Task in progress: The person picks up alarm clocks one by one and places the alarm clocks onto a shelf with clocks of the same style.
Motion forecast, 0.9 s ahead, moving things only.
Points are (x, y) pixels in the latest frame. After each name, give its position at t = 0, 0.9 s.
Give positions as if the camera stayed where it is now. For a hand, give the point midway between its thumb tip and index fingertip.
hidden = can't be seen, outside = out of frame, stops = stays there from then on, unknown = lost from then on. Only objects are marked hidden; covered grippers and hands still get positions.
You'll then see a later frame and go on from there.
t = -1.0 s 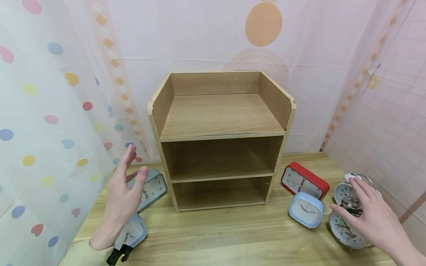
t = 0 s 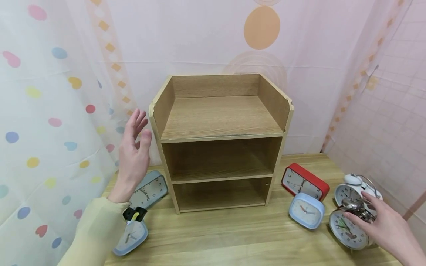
left hand: (136, 117) (148, 101)

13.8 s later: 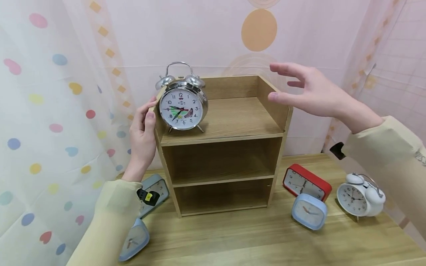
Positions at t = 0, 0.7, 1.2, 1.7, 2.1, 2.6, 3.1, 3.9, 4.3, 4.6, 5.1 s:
right hand: (259, 81) (290, 92) (308, 106) (311, 134) (307, 150) (311, 161) (322, 170) (340, 178) (345, 180) (347, 182) (347, 185)

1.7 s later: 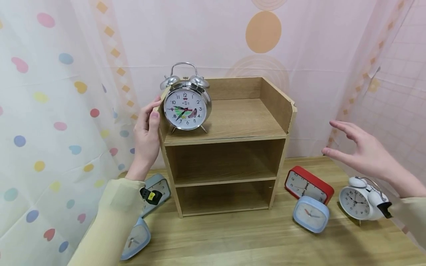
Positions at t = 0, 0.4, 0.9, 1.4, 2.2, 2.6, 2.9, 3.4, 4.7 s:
right hand: (315, 136) (311, 152) (314, 163) (325, 172) (343, 181) (348, 183) (351, 185) stops

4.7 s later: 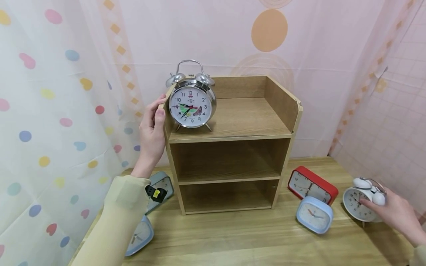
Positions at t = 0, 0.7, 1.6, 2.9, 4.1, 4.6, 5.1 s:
white twin-bell alarm clock: (363, 202) (364, 192) (362, 178) (337, 176) (307, 160) (292, 142) (281, 120)
right hand: (355, 189) (356, 179) (354, 166) (333, 164) (302, 146) (287, 128) (276, 105)

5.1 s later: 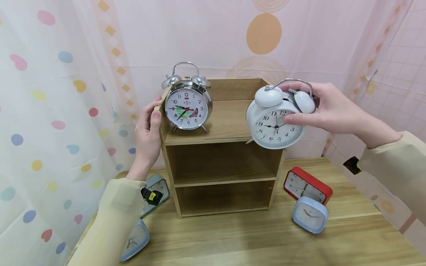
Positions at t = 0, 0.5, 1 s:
white twin-bell alarm clock: (276, 121) (270, 109) (264, 104)
right hand: (271, 107) (263, 94) (254, 89)

